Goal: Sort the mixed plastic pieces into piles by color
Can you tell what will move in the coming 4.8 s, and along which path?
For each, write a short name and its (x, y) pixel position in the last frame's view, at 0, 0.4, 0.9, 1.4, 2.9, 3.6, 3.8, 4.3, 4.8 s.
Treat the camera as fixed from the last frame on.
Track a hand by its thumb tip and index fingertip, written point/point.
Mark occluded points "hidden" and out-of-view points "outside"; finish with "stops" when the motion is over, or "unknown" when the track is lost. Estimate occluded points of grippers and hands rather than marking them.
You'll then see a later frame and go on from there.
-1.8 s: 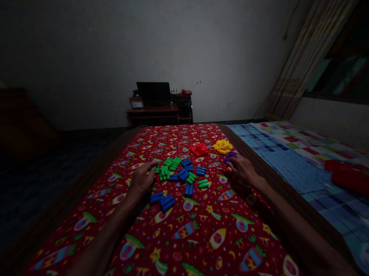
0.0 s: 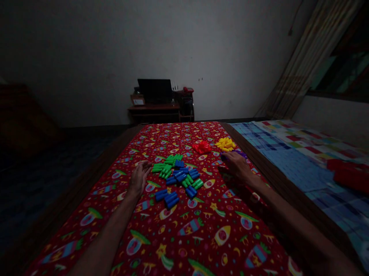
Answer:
green plastic piece: hidden hidden hidden (174, 166) (208, 160) (208, 161) hidden hidden hidden
green plastic piece: (198, 184) (198, 184) (198, 184) (198, 184) (198, 184) (208, 167) (210, 165) (213, 164) hidden
left hand: (142, 163)/(146, 163) (143, 164)/(147, 163) (144, 165)/(150, 160) (162, 171)/(166, 172) stops
right hand: (224, 161)/(220, 157) (225, 166)/(221, 163) (168, 157)/(167, 162) (176, 171)/(171, 165) (212, 155)/(210, 155) (202, 187)/(197, 186) (212, 171)/(206, 170) (192, 176)/(192, 176) (180, 184)/(177, 181)

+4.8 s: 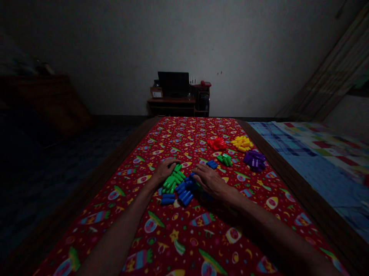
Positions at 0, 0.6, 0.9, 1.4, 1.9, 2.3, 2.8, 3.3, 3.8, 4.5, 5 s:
green plastic piece: hidden (177, 167) (184, 164) (204, 159) (217, 158) (217, 158) hidden hidden hidden hidden hidden
green plastic piece: hidden (170, 166) (170, 166) (170, 166) (178, 167) (181, 168) (217, 160) hidden hidden hidden hidden
green plastic piece: hidden hidden hidden hidden hidden hidden hidden hidden hidden (172, 165) (196, 166)
left hand: (176, 164)/(181, 164) (167, 155)/(172, 150) (167, 155)/(172, 150) (167, 155)/(172, 150) (163, 152)/(169, 148) (165, 154)/(171, 151) (173, 157)/(175, 154) (177, 222)/(176, 187) (174, 169)/(172, 159) (171, 170)/(176, 164) (195, 164)/(194, 163)
right hand: (194, 177)/(190, 173) (180, 169)/(177, 161) (183, 167)/(179, 161) (200, 162)/(197, 156) (178, 169)/(175, 167) (182, 173)/(177, 170) (219, 164)/(215, 157) (190, 206)/(185, 183) (197, 177)/(197, 175) (227, 163)/(225, 159) (195, 171)/(193, 171)

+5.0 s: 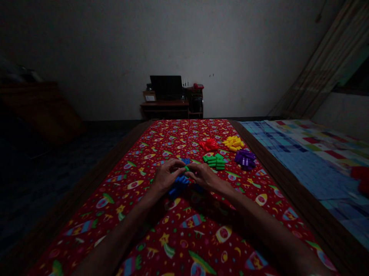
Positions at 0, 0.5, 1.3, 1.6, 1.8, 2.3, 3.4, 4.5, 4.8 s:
green plastic piece: (186, 169) (214, 157) hidden hidden hidden hidden hidden hidden hidden
green plastic piece: hidden hidden (185, 167) (198, 161) (213, 158) hidden hidden hidden hidden
green plastic piece: hidden hidden (176, 168) (173, 166) (172, 164) (190, 168) hidden hidden hidden
green plastic piece: hidden hidden hidden hidden hidden (155, 182) (162, 179) (223, 158) hidden
left hand: (185, 167)/(184, 166) (168, 169)/(170, 164) (180, 171)/(182, 162) unknown
right hand: (185, 174)/(184, 173) (213, 154)/(212, 160) (189, 170)/(186, 170) (202, 164)/(202, 166) (214, 163)/(215, 164) (193, 168)/(193, 168) (178, 166)/(177, 163) (224, 159)/(223, 151) (224, 156)/(221, 150)

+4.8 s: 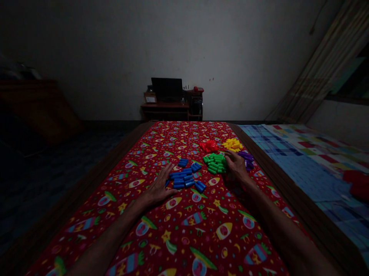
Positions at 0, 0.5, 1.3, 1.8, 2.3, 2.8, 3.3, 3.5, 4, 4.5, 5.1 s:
blue plastic piece: (195, 167) (210, 170) (235, 176) (240, 177) (240, 177) (240, 177) hidden hidden hidden hidden hidden
blue plastic piece: (199, 186) (199, 186) (199, 186) (196, 184) (219, 184) (243, 183) hidden hidden hidden hidden hidden
blue plastic piece: hidden hidden (190, 181) (190, 181) (190, 181) (192, 180) (234, 180) (235, 184) hidden hidden hidden
blue plastic piece: hidden hidden hidden hidden hidden hidden (179, 184) (187, 186) (195, 192) (230, 178) hidden
blue plastic piece: hidden hidden hidden hidden hidden hidden hidden hidden (165, 184) (166, 182) (212, 188)
right hand: (224, 157)/(221, 151) (178, 166)/(176, 170) (238, 177)/(234, 173) (192, 197)/(187, 185) (233, 182)/(227, 177) (196, 188)/(191, 183) (229, 188)/(225, 183) (206, 193)/(199, 183) (200, 194)/(196, 196) (237, 182)/(230, 179) (214, 192)/(208, 187)

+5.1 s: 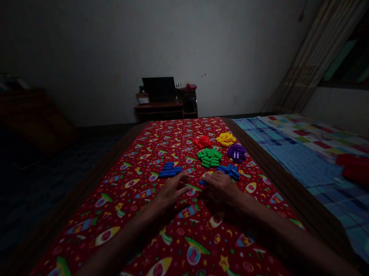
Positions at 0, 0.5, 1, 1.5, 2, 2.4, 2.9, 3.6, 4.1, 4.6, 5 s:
blue plastic piece: (204, 182) (230, 169) hidden hidden hidden hidden hidden hidden hidden hidden hidden
blue plastic piece: (177, 170) (178, 170) (186, 178) (221, 179) hidden hidden hidden hidden hidden hidden hidden
blue plastic piece: (166, 174) (172, 178) (178, 182) (185, 187) (210, 184) (213, 179) (220, 178) hidden hidden hidden hidden
blue plastic piece: (168, 166) (168, 166) (168, 166) (168, 166) (168, 166) (168, 166) (168, 166) (168, 166) (168, 166) (184, 182) (207, 180)
left hand: (190, 187)/(189, 179) (174, 178)/(180, 173) (179, 178)/(184, 170) (184, 180)/(188, 174) (211, 183)/(213, 176) (214, 184)/(215, 179) (225, 197)/(223, 174) (231, 193)/(224, 167) (214, 184)/(214, 165) (187, 185)/(185, 173) (194, 187)/(194, 180)
right hand: (206, 185)/(201, 181) (232, 167)/(228, 168) (200, 182)/(194, 175) (221, 181)/(222, 182) (214, 186)/(209, 179) (230, 168)/(227, 169) (238, 165)/(234, 161) (229, 165)/(224, 165) (232, 167)/(227, 164) (202, 190)/(195, 183) (215, 183)/(210, 181)

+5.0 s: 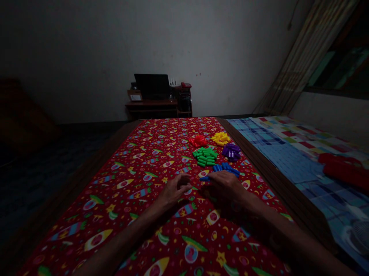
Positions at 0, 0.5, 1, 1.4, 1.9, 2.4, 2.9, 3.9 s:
pile of red plastic pieces: (198, 141) (198, 141) (198, 141) (198, 141) (198, 141) (198, 141) (184, 145) (175, 160)
pile of yellow plastic pieces: (221, 138) (221, 138) (221, 138) (221, 138) (221, 138) (218, 138) (192, 139) (183, 148)
pile of purple plastic pieces: (231, 152) (231, 152) (231, 152) (231, 152) (231, 152) (231, 152) (212, 152) (211, 156)
left hand: (191, 186)/(190, 179) (163, 171)/(166, 168) (115, 171)/(119, 170) (114, 170)/(118, 170) (113, 170)/(117, 170) (111, 170)/(117, 172) (115, 171)/(119, 172) (127, 168)/(129, 163)
right hand: (212, 182)/(207, 180) (238, 161)/(232, 158) (250, 150)/(247, 149) (250, 150)/(247, 148) (250, 149)/(247, 148) (228, 126)/(219, 130) (185, 133)/(183, 137) (218, 136)/(210, 140)

